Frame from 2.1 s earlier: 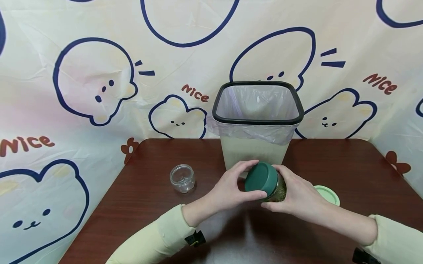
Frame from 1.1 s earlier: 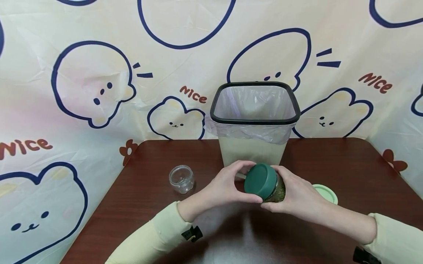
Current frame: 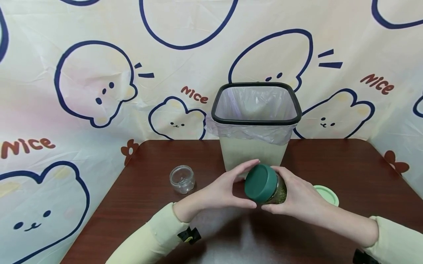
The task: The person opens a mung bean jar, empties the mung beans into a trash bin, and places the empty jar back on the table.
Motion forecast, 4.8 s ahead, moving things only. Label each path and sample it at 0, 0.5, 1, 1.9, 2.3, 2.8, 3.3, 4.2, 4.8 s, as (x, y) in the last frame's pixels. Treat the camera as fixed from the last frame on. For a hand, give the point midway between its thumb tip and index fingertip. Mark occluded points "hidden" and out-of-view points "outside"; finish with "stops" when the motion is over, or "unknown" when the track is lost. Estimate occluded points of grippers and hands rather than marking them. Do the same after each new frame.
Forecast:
dark green jar lid: (260, 183) (261, 183) (262, 182) (263, 183) (263, 184) (263, 184) (262, 186) (257, 179) (239, 181)
left hand: (253, 182) (255, 182) (257, 179) (258, 184) (260, 180) (256, 178) (259, 186) (254, 177) (236, 179)

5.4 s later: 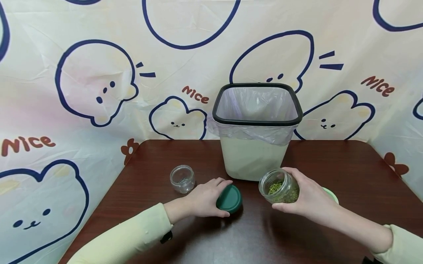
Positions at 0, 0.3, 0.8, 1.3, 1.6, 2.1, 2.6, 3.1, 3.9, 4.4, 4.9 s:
clear jar of mung beans: (280, 187) (282, 188) (282, 188) (282, 188) (282, 188) (284, 187) (287, 184) (288, 183) (295, 178) (316, 155) (328, 128)
left hand: (227, 197) (225, 199) (224, 202) (223, 203) (223, 204) (221, 186) (221, 149) (226, 99) (231, 102) stops
right hand: (272, 186) (273, 187) (274, 189) (273, 188) (273, 188) (276, 187) (279, 184) (280, 183) (287, 176) (309, 154) (318, 128)

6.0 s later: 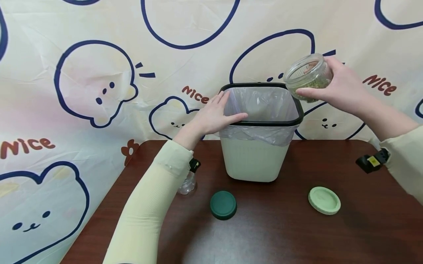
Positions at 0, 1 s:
clear jar of mung beans: (309, 78) (283, 51)
right hand: (303, 75) (278, 49)

